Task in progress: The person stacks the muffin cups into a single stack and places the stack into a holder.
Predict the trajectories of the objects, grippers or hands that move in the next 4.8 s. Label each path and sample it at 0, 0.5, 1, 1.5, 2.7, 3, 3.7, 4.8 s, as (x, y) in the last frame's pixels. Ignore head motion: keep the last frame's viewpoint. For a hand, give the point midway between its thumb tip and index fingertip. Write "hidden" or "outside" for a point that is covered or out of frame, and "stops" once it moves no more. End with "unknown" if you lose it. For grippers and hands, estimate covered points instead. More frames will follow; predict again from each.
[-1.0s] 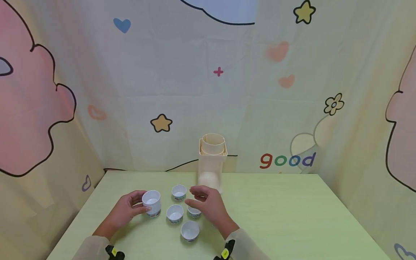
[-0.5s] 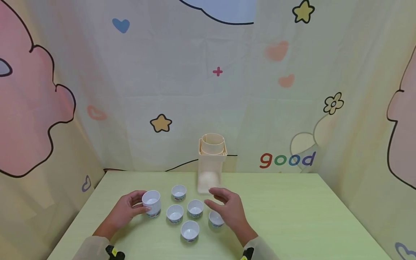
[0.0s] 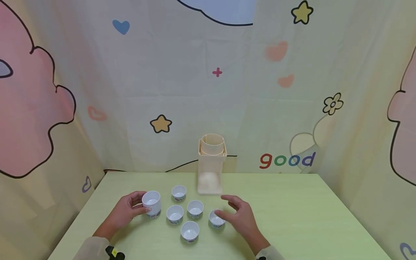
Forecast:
white patterned muffin cup: (216, 219) (216, 219) (216, 219) (217, 218) (219, 216) (218, 214) (213, 210) (190, 203)
right hand: (220, 198) (220, 205) (218, 209) (218, 211) (218, 208) (218, 206) (212, 202) (192, 196)

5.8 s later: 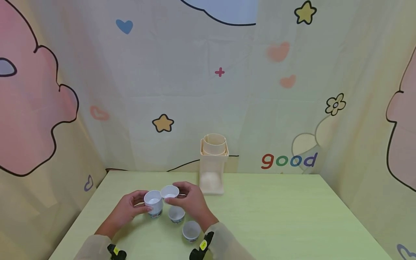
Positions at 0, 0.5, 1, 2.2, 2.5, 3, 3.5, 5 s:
white patterned muffin cup: (170, 194) (161, 190) (154, 192) (153, 198) stops
right hand: (174, 188) (167, 185) (159, 186) (159, 193) (160, 193) (171, 188) (187, 188) (199, 222)

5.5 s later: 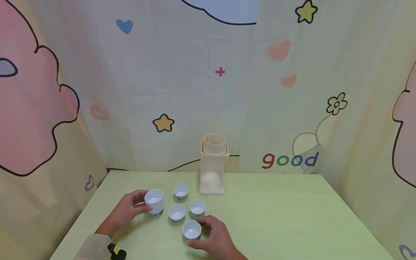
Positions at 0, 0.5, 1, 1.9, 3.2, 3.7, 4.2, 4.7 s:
white patterned muffin cup: (192, 231) (192, 231) (192, 231) (191, 227) (174, 202) (163, 195) (156, 191) (153, 194)
right hand: (195, 224) (194, 224) (194, 224) (194, 219) (178, 195) (168, 188) (161, 185) (159, 187)

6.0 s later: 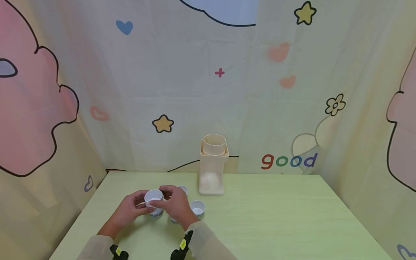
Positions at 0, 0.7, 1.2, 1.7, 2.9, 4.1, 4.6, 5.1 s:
white patterned muffin cup: (198, 209) (198, 209) (198, 209) (196, 210) (200, 207) (176, 194) (163, 190) (155, 190)
right hand: (161, 190) (189, 190) (199, 200) (199, 203) (202, 200) (181, 188) (168, 184) (160, 184)

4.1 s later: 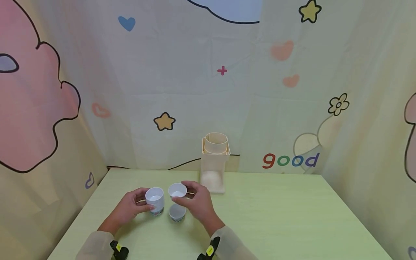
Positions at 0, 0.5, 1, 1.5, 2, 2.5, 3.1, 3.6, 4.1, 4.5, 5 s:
white patterned muffin cup: (177, 192) (164, 188) (156, 188) (154, 191) (154, 194) stops
right hand: (182, 186) (169, 182) (161, 182) (159, 185) (160, 188) (160, 189) (164, 189) (176, 195) (181, 204) stops

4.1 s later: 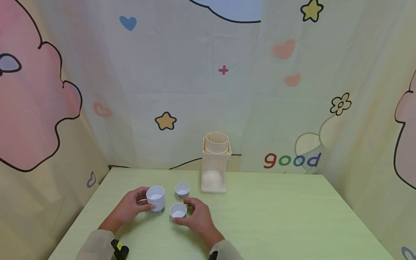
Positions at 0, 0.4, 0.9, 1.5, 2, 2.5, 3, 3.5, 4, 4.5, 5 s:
white patterned muffin cup: (178, 212) (178, 211) (179, 210) (174, 199) (165, 189) (160, 187) (155, 188) (155, 192) stops
right hand: (182, 204) (182, 205) (182, 203) (178, 194) (171, 183) (165, 181) (160, 182) (161, 186) (160, 188) (161, 188) (179, 183)

